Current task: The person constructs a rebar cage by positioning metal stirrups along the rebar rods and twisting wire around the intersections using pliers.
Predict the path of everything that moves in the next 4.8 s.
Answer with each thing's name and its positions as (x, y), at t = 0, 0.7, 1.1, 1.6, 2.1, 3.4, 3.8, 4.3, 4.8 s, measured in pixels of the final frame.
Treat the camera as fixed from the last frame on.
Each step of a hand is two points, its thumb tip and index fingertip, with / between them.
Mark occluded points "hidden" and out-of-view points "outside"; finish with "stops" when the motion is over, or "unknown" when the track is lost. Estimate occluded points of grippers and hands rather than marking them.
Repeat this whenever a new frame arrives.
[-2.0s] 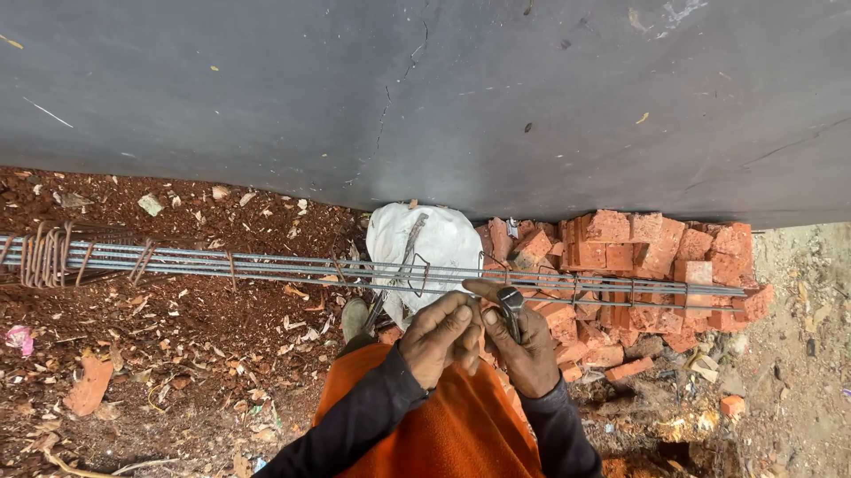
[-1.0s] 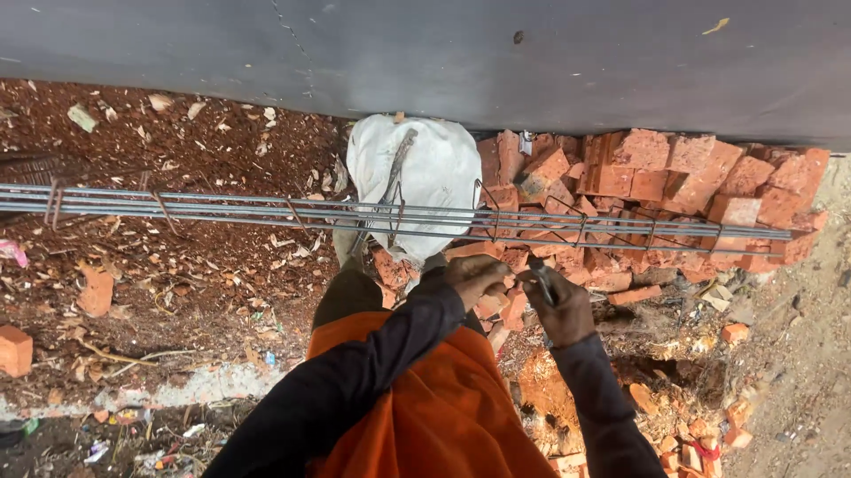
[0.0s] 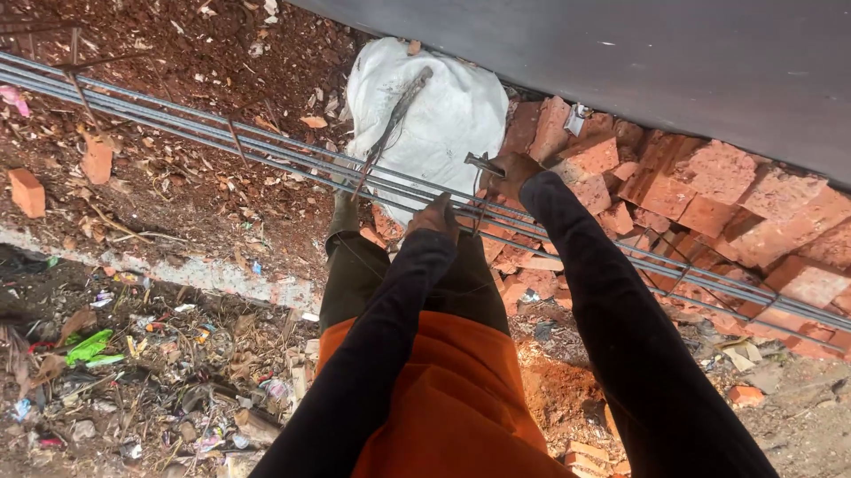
pliers with orange handles: (485, 165) (477, 169) (492, 172) (508, 188) (533, 208) (531, 207) (559, 207) (539, 169) (517, 144)
thin piece of tie wire: (465, 210) (479, 212) (486, 209) (495, 204) (504, 200) (513, 197) hidden hidden hidden
left hand: (450, 207)/(446, 197) (473, 216)/(470, 201) (481, 210)/(474, 196) (494, 206)/(483, 196) (491, 208)/(516, 183) (513, 201)/(514, 183) (514, 202)/(516, 185) (505, 198)/(514, 179) (509, 199)/(516, 164)
right hand: (487, 183)/(488, 179) (481, 185)/(487, 188) (485, 186)/(495, 183) (496, 197)/(512, 176) (521, 217)/(522, 208) (523, 210)/(536, 201) (550, 209)/(562, 216) (543, 186)/(543, 178) (518, 166)/(524, 162)

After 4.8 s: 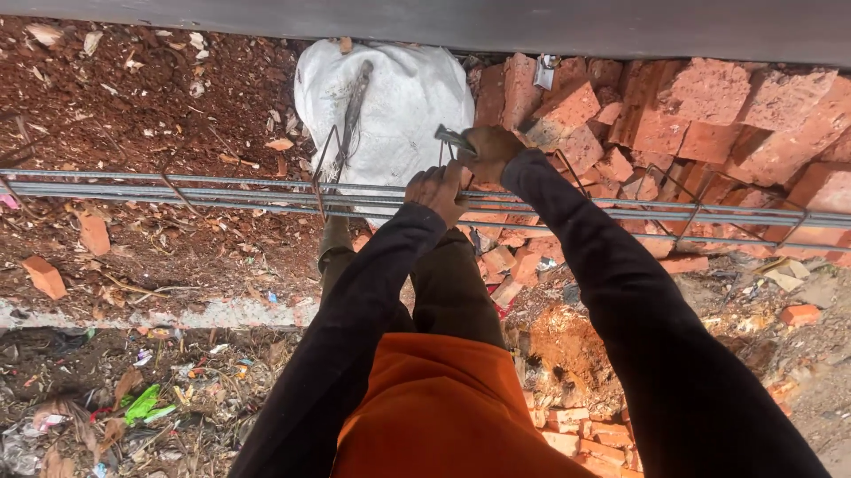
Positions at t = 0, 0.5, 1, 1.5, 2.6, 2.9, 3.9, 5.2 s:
pliers with orange handles: (456, 139) (493, 166) (579, 151) (638, 121) (690, 337) (508, 252) (475, 217) (498, 190)
thin piece of tie wire: hidden (462, 171) (469, 175) (483, 187) (475, 203) (473, 207) hidden hidden
left hand: (464, 199)/(458, 162) (481, 174)/(477, 173) (461, 177)/(463, 180) (467, 184)/(468, 185) (465, 195)/(466, 191) (462, 205)/(470, 198) (468, 205)/(474, 202) (466, 208)/(473, 204)
right hand: (463, 162)/(470, 154) (486, 191)/(484, 178) (565, 158)/(567, 143) (618, 124)/(641, 113) (621, 323)/(624, 319) (497, 249)/(484, 225) (471, 225)/(478, 215) (531, 197)/(521, 181)

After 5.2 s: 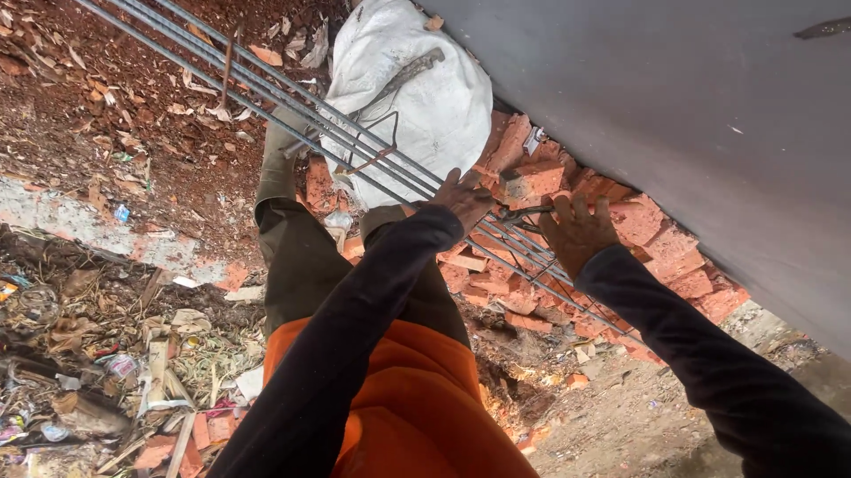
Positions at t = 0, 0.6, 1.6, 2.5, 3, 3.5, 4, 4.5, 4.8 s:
pliers with orange handles: (528, 212) (515, 215) (525, 206) (525, 207) (527, 249) (527, 253) (521, 257) (521, 263) (525, 255)
left hand: (478, 209)/(484, 209) (484, 206)/(483, 206) (481, 225)/(481, 217) (474, 232)/(475, 228) (481, 229)/(491, 225) (490, 239)/(499, 224) (538, 401)/(557, 352) (535, 472)/(547, 452) (530, 470)/(534, 461)
right hand: (556, 233)/(550, 216) (541, 229)/(549, 213) (553, 205)/(538, 173) (547, 199)/(543, 182) (541, 283)/(553, 263) (546, 273)/(559, 267) (537, 264)/(543, 284) (533, 295)/(538, 287) (540, 286)/(551, 285)

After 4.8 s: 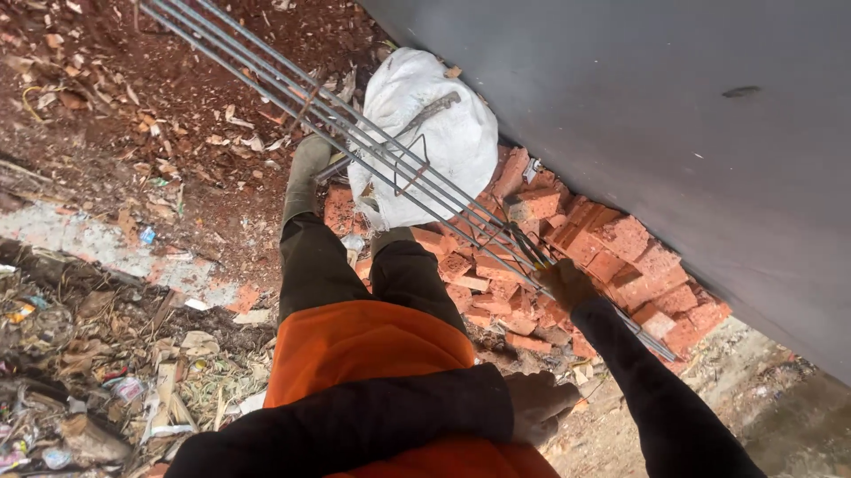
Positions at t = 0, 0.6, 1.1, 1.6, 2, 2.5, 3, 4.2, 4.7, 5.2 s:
pliers with orange handles: (529, 250) (531, 272) (534, 282) (523, 271) (521, 272) (530, 274) (534, 278) (539, 282) (541, 272) (537, 273)
left hand: (555, 422)/(557, 415) (565, 392)/(567, 370) (492, 259)/(528, 239) (509, 268)/(533, 248) (515, 259)/(534, 250) (520, 264)/(536, 258) (514, 279)/(523, 267) (532, 269)/(541, 252) stops
right hand: (543, 276)/(553, 277) (550, 268)/(536, 293) (584, 279)/(539, 291) (665, 386)/(616, 395) (575, 328)/(609, 301) (590, 322)/(564, 329) (550, 295)/(559, 279) (538, 267)/(550, 259) (555, 263)/(554, 288) (548, 265)/(554, 277)

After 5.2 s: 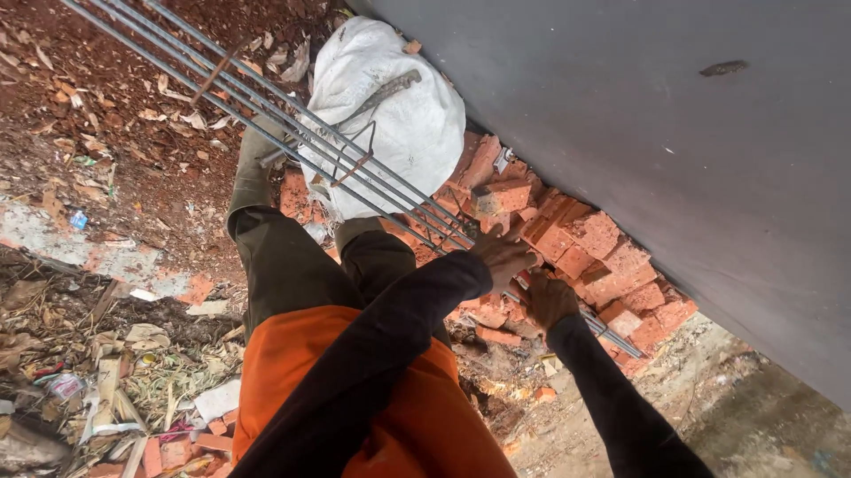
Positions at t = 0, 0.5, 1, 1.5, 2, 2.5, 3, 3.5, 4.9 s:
pliers with orange handles: (517, 284) (522, 283) (521, 312) (398, 234) (394, 316) (412, 293) (408, 262) (476, 275) (394, 237)
thin piece of tie wire: hidden hidden hidden hidden hidden (384, 147) (406, 244) (343, 195) (372, 166)
left hand: (510, 283)/(519, 262) (508, 277)/(520, 261) (496, 290)/(498, 279) (363, 264)/(363, 241) (363, 289)/(393, 282) (390, 179)/(392, 166) (413, 238)/(415, 233) (358, 191)/(356, 199) (362, 153)/(366, 146)
right hand: (528, 277)/(535, 287) (523, 283)/(522, 287) (529, 331)/(532, 316) (493, 380)/(486, 368) (385, 359)/(425, 316) (398, 320)/(394, 307) (417, 261)/(415, 255) (487, 242)/(485, 254) (389, 180)/(394, 192)

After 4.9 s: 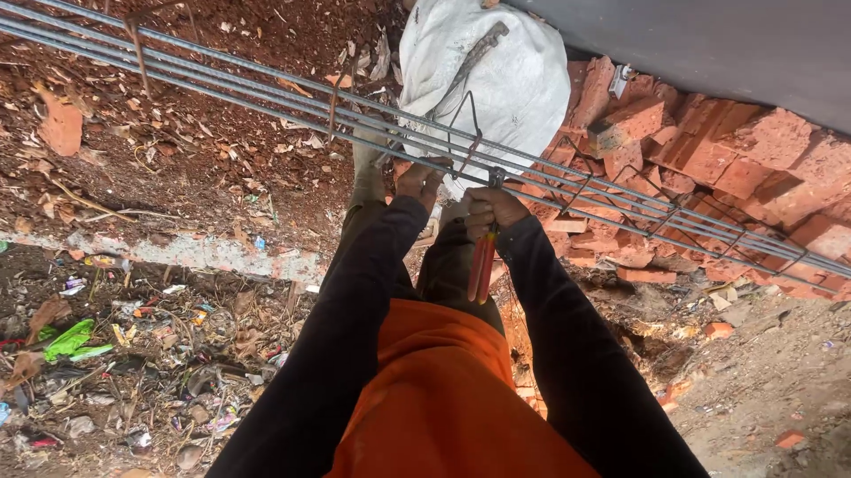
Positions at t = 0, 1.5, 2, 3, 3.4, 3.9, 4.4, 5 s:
pliers with orange handles: (487, 242) (471, 199) (476, 198) (484, 233) (484, 201) (494, 189) (488, 204) (459, 242)
thin piece of tie wire: (452, 179) hidden hidden hidden (490, 220) (491, 232) (486, 243) hidden
left hand: (441, 170)/(444, 161) (436, 170)/(454, 146) (450, 163)/(469, 149) (464, 172)/(464, 154) (467, 175)/(468, 154) (467, 174)/(470, 153) (463, 175)/(470, 153) (454, 164)/(463, 151)
right hand: (469, 189)/(477, 200) (460, 191)/(471, 189) (460, 189)/(458, 187) (520, 191)/(514, 206) (554, 193)/(528, 189) (572, 188)/(545, 172) (563, 192)/(537, 187) (467, 185)/(466, 188)

